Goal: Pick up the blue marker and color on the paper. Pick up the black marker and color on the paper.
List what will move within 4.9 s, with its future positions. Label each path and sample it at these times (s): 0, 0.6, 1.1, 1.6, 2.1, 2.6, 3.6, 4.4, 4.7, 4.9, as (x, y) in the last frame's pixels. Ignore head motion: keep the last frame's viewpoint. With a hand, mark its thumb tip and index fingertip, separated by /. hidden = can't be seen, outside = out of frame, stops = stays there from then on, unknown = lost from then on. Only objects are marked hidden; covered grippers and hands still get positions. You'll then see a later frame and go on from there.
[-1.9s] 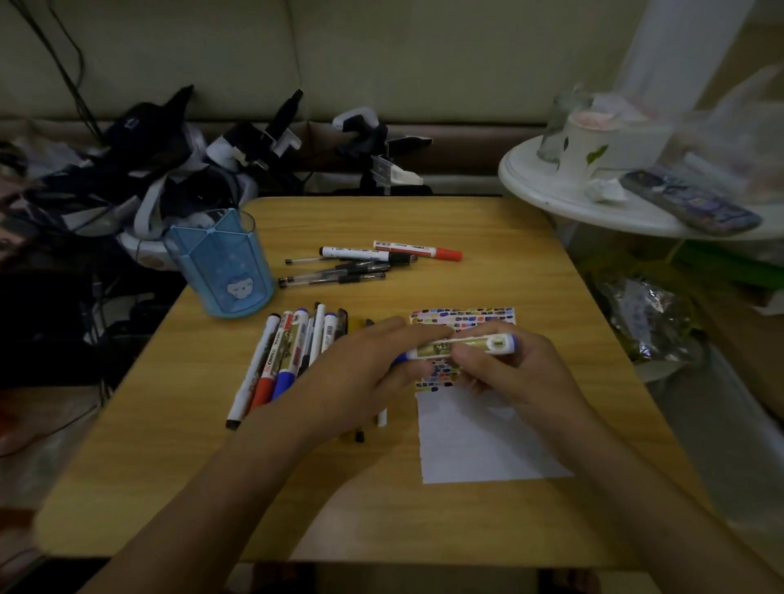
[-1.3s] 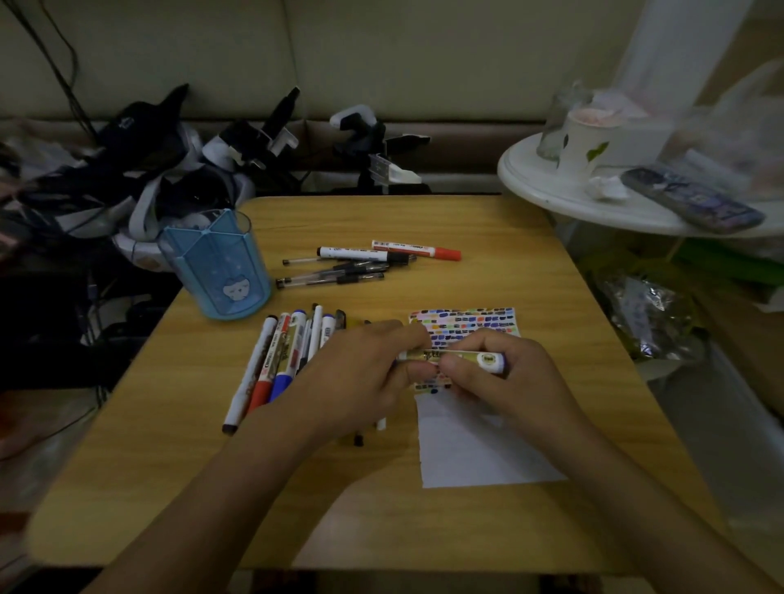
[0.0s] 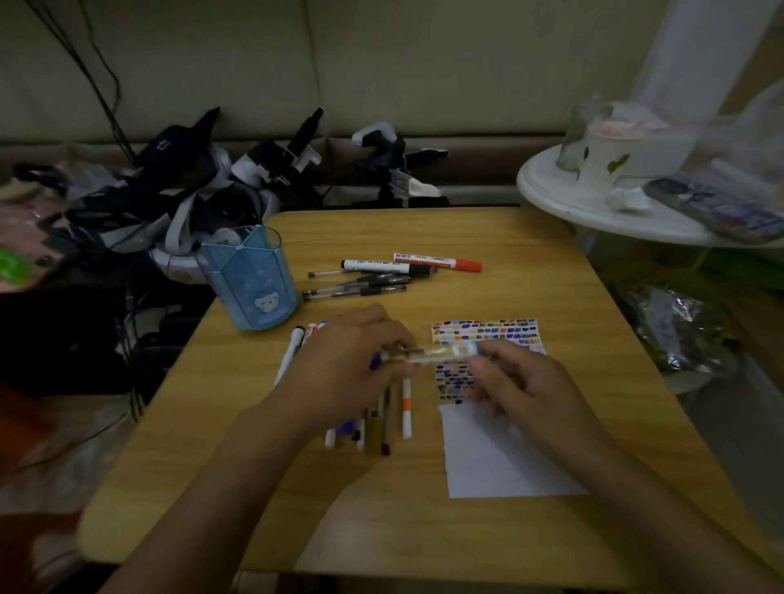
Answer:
white marker with blue cap: (424, 355) (332, 348) (326, 348) stops
clear black gel pen: (364, 284) (364, 284) (364, 284) (367, 284) (369, 284) (372, 284) (486, 319) (492, 336) (527, 365) (525, 371)
left hand: (416, 362)/(421, 342) (339, 331)/(344, 314) (348, 324)/(344, 321) (370, 287)/(371, 264) (397, 270)/(401, 253) (392, 292)/(396, 279) (483, 324)/(505, 316) (451, 357)/(466, 349) (481, 374)/(481, 383) (479, 373)/(482, 384)
right hand: (475, 359)/(456, 358) (467, 378)/(448, 372) (463, 374)/(442, 369) (469, 368)/(448, 364) (493, 359)/(471, 354) (491, 363)/(471, 357) (481, 362)/(479, 311) (506, 335)/(522, 302) (488, 340)/(480, 382) (489, 350)/(484, 392)

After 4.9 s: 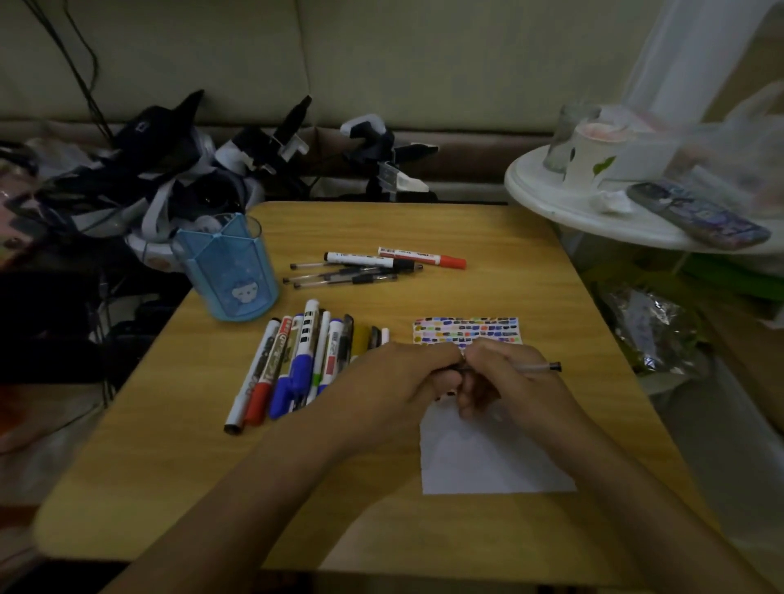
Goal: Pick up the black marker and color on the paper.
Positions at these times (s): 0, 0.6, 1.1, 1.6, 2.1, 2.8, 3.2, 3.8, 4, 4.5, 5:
clear black gel pen: (502, 369) (520, 372) (523, 369) (503, 366) (500, 366) stops
left hand: (457, 370)/(460, 381) (488, 382)/(463, 387) (444, 435)/(434, 347) stops
right hand: (468, 347)/(461, 389) (491, 353)/(480, 390) (472, 376)/(466, 372) (459, 382)/(456, 385) (457, 384)/(452, 387) stops

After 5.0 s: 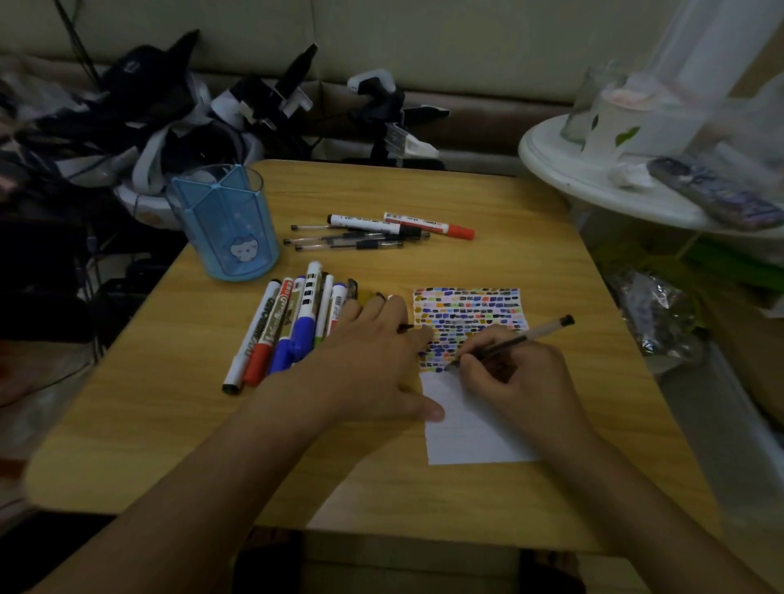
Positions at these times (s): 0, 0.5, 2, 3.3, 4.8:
clear black gel pen: (508, 343) (508, 343) (526, 336) (516, 319) (459, 329)
left hand: (449, 404)/(438, 320) (448, 405)/(436, 320) (449, 406)/(438, 320) (427, 333)/(445, 328) (429, 354)/(453, 325)
right hand: (463, 358)/(457, 358) (465, 358)/(459, 358) (474, 344)/(467, 337) (494, 319)/(499, 317) (464, 325)/(474, 298)

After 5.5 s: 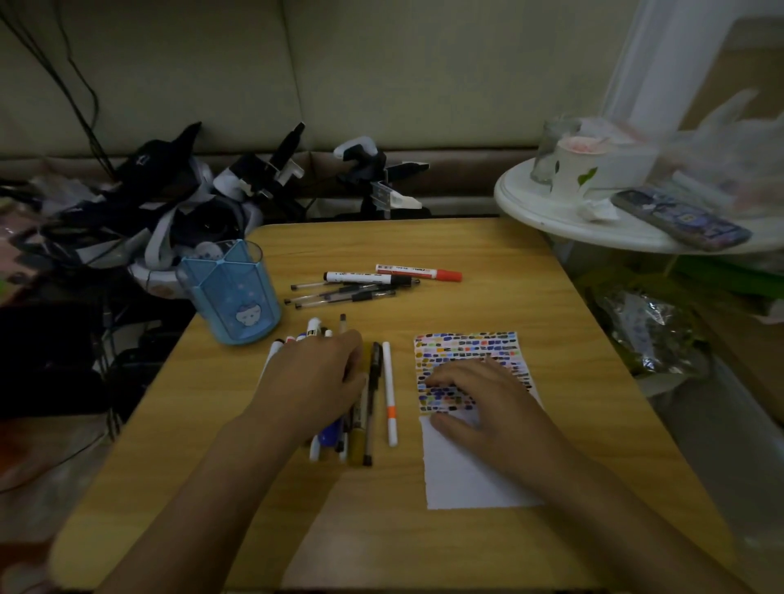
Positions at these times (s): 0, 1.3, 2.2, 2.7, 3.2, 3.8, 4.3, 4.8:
white marker with black cap: (368, 278) (386, 282) (421, 366) (438, 344) (445, 353) (487, 346) (492, 366) (515, 358)
left hand: (363, 361)/(356, 363) (392, 286)/(400, 263) (437, 373)/(449, 348) (383, 332)/(388, 309) (429, 321)/(436, 305) (445, 372)/(462, 338) (456, 383)/(457, 382) (470, 394)/(459, 339)
right hand: (429, 412)/(421, 375) (456, 385)/(445, 361) (458, 372)/(456, 328) (482, 359)/(472, 348) (465, 373)/(458, 355) (480, 344)/(467, 348) (459, 351)/(460, 377) (493, 344)/(479, 363)

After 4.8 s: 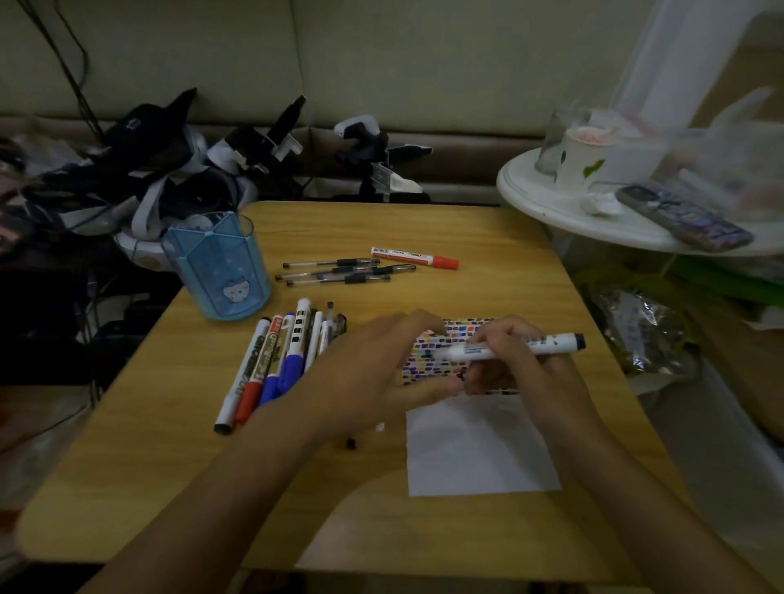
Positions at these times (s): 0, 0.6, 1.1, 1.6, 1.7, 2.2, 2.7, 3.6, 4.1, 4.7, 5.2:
white marker with black cap: (508, 348) (503, 371) stops
left hand: (461, 382)/(452, 327) (437, 428)/(424, 350) stops
right hand: (487, 333)/(471, 351) (460, 381)/(460, 379) (456, 385)/(456, 383) (454, 387)/(455, 386) (456, 387)/(458, 386) stops

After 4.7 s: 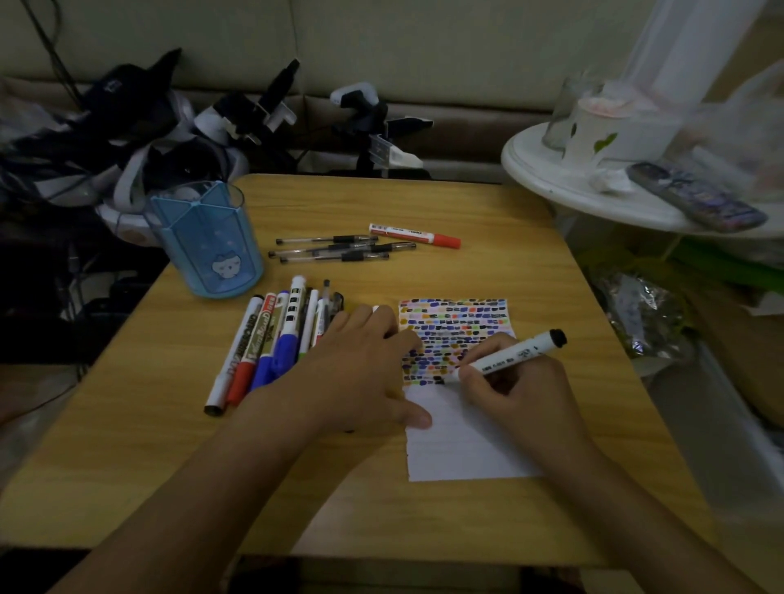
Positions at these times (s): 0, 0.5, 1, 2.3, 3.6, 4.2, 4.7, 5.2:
white marker with black cap: (503, 359) (505, 357) (531, 328) (490, 324) (463, 341) (387, 316) (342, 321) (337, 322)
left hand: (439, 410)/(429, 331) (439, 412)/(429, 331) (435, 384)/(431, 322) (414, 340)/(453, 290) (444, 344)/(446, 337) (401, 321)/(409, 319) (364, 318)/(363, 313) (372, 317)/(373, 305)
right hand: (458, 368)/(461, 369) (462, 365)/(463, 366) (489, 333)/(495, 322) (483, 320)/(484, 320) (469, 339)/(461, 342) (457, 334)/(454, 314) (452, 347)/(441, 338) (455, 349)/(443, 341)

